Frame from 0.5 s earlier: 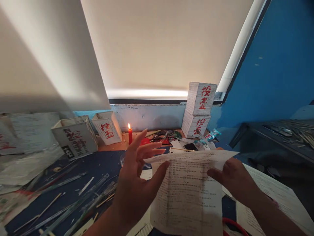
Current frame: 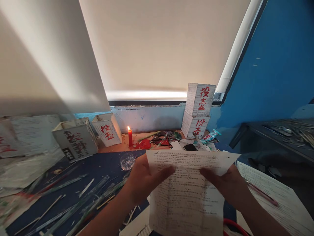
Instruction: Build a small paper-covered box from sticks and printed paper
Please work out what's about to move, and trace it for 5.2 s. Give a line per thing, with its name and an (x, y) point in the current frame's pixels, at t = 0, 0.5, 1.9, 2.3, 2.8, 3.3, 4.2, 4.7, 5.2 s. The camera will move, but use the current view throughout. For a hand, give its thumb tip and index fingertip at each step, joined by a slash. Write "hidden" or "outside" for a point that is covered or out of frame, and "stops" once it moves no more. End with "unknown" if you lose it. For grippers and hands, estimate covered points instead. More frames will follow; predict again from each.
printed paper sheet: (187, 188) (187, 189) (187, 197) stops
left hand: (173, 168)/(170, 155) (176, 169)/(176, 159) (177, 176)/(178, 162) (178, 175)/(180, 161) (177, 175)/(177, 162) (175, 175)/(176, 163) (173, 173)/(178, 161) (174, 172)/(179, 159) (173, 172)/(178, 156)
right hand: (200, 167)/(198, 162) (196, 168)/(197, 162) (184, 182)/(185, 182) (180, 177)/(182, 179) (192, 183)/(194, 180) (202, 189)/(205, 185) (185, 184)/(185, 173) (179, 183)/(179, 171) (171, 175)/(177, 169)

